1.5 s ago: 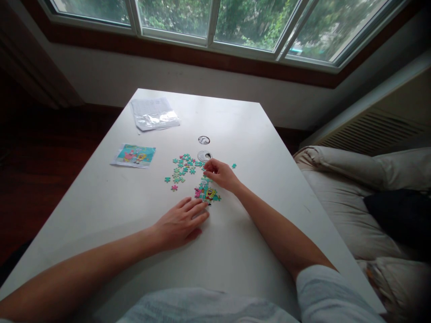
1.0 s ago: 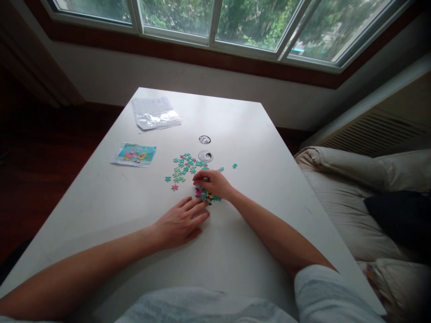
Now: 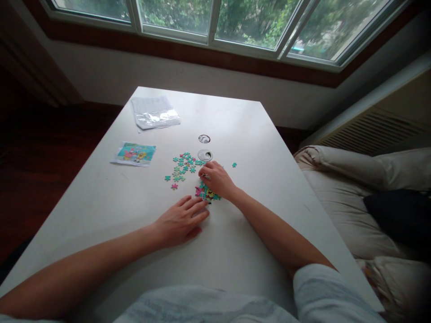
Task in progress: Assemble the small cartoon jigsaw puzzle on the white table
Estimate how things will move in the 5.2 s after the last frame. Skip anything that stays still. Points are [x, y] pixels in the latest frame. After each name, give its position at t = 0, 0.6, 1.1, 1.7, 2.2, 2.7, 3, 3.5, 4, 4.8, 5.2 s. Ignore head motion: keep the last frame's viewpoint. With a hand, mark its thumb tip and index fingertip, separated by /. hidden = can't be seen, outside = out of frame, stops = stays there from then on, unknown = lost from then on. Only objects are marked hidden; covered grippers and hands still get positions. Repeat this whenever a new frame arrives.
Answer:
small teal jigsaw piece: [201, 176] [200, 175] [198, 177] [201, 179] [200, 180] [199, 182] [199, 180] [200, 176] [205, 168] hidden hidden
left hand: [199, 228]/[209, 215] [200, 228]/[209, 215] [200, 228]/[209, 215] [199, 228]/[209, 215] [200, 227]/[209, 215] [200, 227]/[209, 215] [200, 227]/[209, 216] [199, 227]/[209, 215] [200, 225]/[208, 217] [198, 213]/[205, 197] [197, 212]/[204, 198]
right hand: [203, 176]/[200, 177] [202, 174]/[199, 175] [202, 177]/[203, 177] [204, 179]/[201, 180] [204, 179]/[199, 180] [199, 182]/[199, 182] [199, 182]/[198, 180] [202, 176]/[199, 177] [208, 169]/[204, 169] [225, 156]/[220, 155] [229, 161]/[225, 160]

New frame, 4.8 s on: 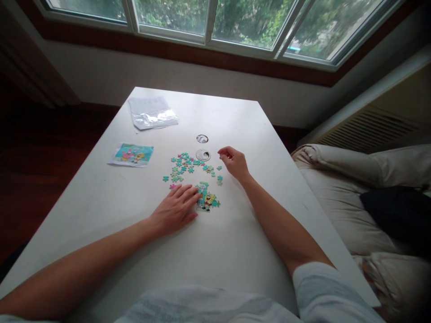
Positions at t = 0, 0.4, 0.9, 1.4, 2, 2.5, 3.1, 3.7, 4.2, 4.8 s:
right hand: [222, 155]/[218, 154] [227, 160]/[223, 160] [211, 170]/[208, 168] [207, 172]/[208, 170] [205, 173]/[204, 170] [202, 175]/[203, 173] [207, 169]/[206, 169] [223, 159]/[220, 157] [225, 165]/[223, 166] [221, 178]/[222, 179]

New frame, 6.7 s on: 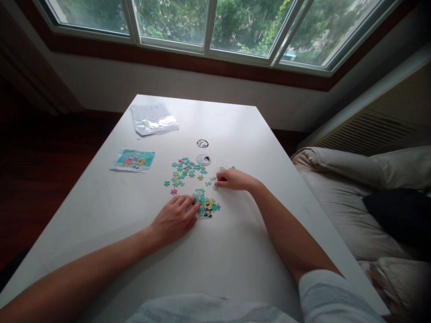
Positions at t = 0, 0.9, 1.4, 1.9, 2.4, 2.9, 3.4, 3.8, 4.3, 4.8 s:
small green jigsaw piece: [168, 176] [168, 176] [167, 178] [166, 177] [167, 178] [178, 184] [185, 192] [186, 194] [187, 195] [188, 196]
left hand: [195, 217]/[202, 206] [165, 176]/[169, 172] [166, 178]/[166, 176] [165, 178]/[167, 177] [167, 177]/[167, 176] [179, 184]/[175, 183] [182, 192]/[185, 191] [184, 194]/[185, 193] [186, 196]/[186, 197] [188, 200]/[188, 201]
right hand: [216, 185]/[224, 185] [217, 184]/[225, 186] [217, 183]/[226, 185] [217, 183]/[226, 185] [217, 184]/[225, 185] [206, 199]/[211, 195] [200, 202]/[206, 199] stops

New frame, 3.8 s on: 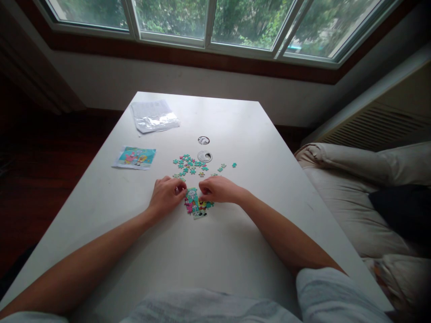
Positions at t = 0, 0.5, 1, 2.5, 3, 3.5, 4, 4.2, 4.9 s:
partly assembled cartoon jigsaw section: [199, 204] [199, 204] [199, 205] [208, 200] [207, 197] [207, 195] [207, 195] [207, 194] [198, 186]
small turquoise jigsaw piece: hidden hidden hidden [199, 159] [201, 165] [210, 158] [208, 160] [204, 165] [203, 172]
left hand: [185, 190]/[186, 190] [187, 193]/[187, 194] [189, 196]/[189, 197] [191, 207]/[202, 200] [191, 205]/[201, 198] [191, 203]/[201, 196] [190, 202]/[200, 196] [190, 203]/[199, 196] [184, 191]/[191, 186]
right hand: [202, 199]/[207, 196] [202, 199]/[207, 196] [202, 199]/[208, 195] [201, 157]/[199, 158] [201, 168]/[202, 163] [211, 158]/[213, 155] [210, 162]/[207, 163] [205, 166]/[203, 167] [204, 174]/[203, 172]

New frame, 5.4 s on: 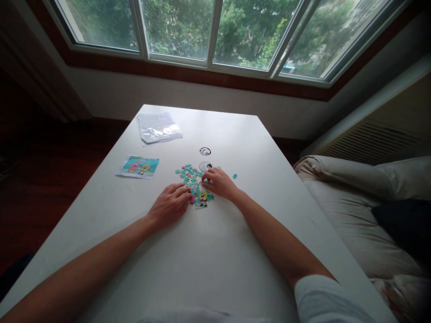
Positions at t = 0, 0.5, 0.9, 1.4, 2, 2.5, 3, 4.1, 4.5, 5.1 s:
partly assembled cartoon jigsaw section: [200, 196] [200, 196] [197, 197] [200, 196] [200, 197] [200, 198] [201, 197] [208, 202] stops
small turquoise jigsaw piece: [203, 182] [201, 183] [193, 190] [197, 191] [199, 191] [199, 191] [199, 191] hidden hidden hidden
left hand: [186, 202]/[194, 198] [186, 202]/[195, 196] [185, 202]/[194, 195] [186, 203]/[194, 199] [191, 212]/[196, 210] [191, 213]/[197, 209] [192, 216]/[197, 209] [194, 221]/[202, 218] [204, 239]/[209, 230] [203, 243]/[210, 231]
right hand: [203, 185]/[203, 182] [203, 184]/[203, 184] [199, 200]/[199, 200] [200, 195]/[199, 195] [203, 196]/[202, 195] [202, 195]/[202, 195] [200, 195]/[202, 194] [192, 176]/[191, 174] [188, 174]/[186, 174] [187, 174]/[186, 173]

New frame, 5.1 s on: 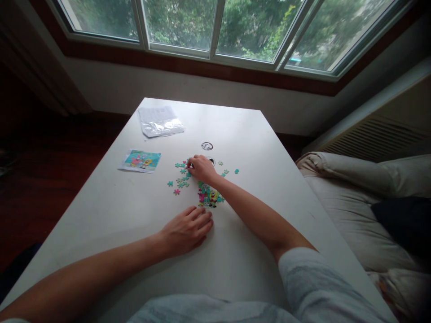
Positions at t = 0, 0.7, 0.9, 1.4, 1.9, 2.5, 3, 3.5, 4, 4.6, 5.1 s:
small multicolored jigsaw piece: [188, 167] [186, 166] [189, 172] [195, 192] [193, 195] [197, 202] [198, 201] stops
left hand: [206, 235]/[212, 225] [203, 229]/[211, 220] [203, 227]/[210, 221] [185, 189]/[182, 193] [186, 192]/[183, 196] [195, 205]/[198, 202] [198, 204]/[199, 200] [197, 203]/[199, 200] [197, 204]/[200, 199] [196, 206]/[198, 207] [195, 207]/[200, 207]
right hand: [190, 169]/[188, 168] [190, 168]/[187, 168] [192, 173]/[189, 172] [201, 197]/[195, 195] [200, 198]/[194, 199] [207, 191]/[207, 193] stops

